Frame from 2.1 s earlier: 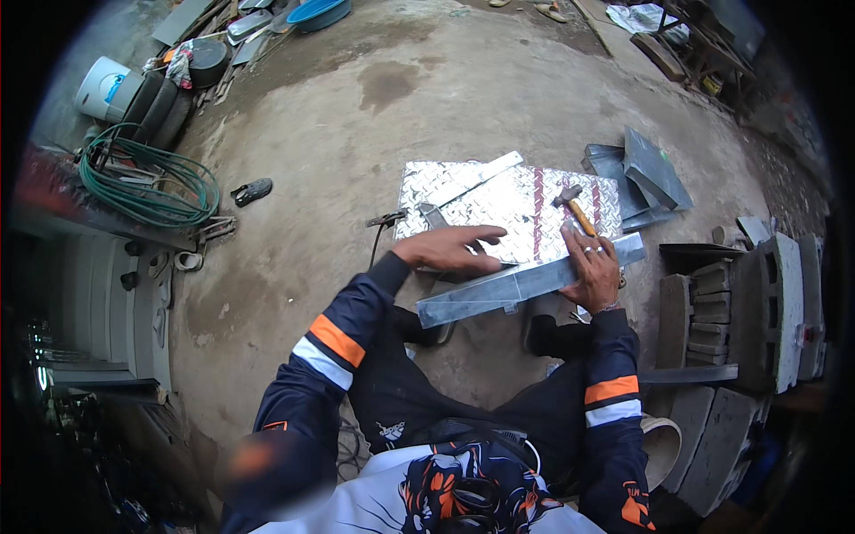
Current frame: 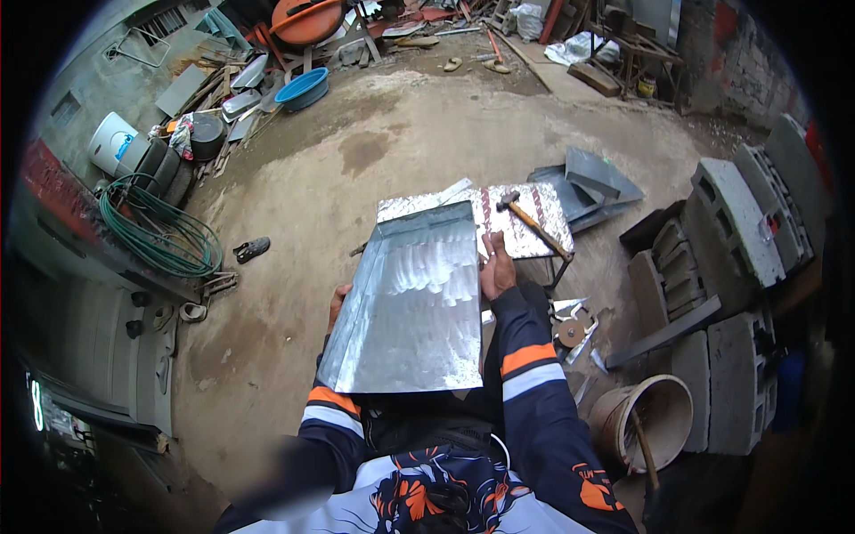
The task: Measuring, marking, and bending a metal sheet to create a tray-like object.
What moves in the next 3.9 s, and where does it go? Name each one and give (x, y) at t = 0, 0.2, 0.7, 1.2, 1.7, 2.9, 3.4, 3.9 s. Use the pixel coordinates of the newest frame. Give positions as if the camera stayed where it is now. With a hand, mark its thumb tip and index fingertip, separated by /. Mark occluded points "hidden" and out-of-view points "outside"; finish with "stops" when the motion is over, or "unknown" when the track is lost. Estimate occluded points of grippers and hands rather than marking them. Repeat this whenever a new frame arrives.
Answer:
folded sheet metal tray: (412, 302) (412, 311) (484, 285) (455, 309) (407, 296) (454, 304) (432, 295) (421, 305)
left hand: (364, 296)/(386, 295) (359, 273)/(381, 273) (419, 250)/(420, 254) (385, 284)/(390, 287) (356, 269)/(376, 277) (385, 283)/(401, 283) (367, 295)/(380, 278) (352, 299)/(366, 291)
right hand: (498, 236)/(490, 234) (482, 234)/(474, 234) (485, 229)/(475, 243) (494, 254)/(483, 262) (478, 242)/(481, 240) (546, 245)/(540, 243) (538, 256)/(533, 256) (528, 266)/(532, 265)

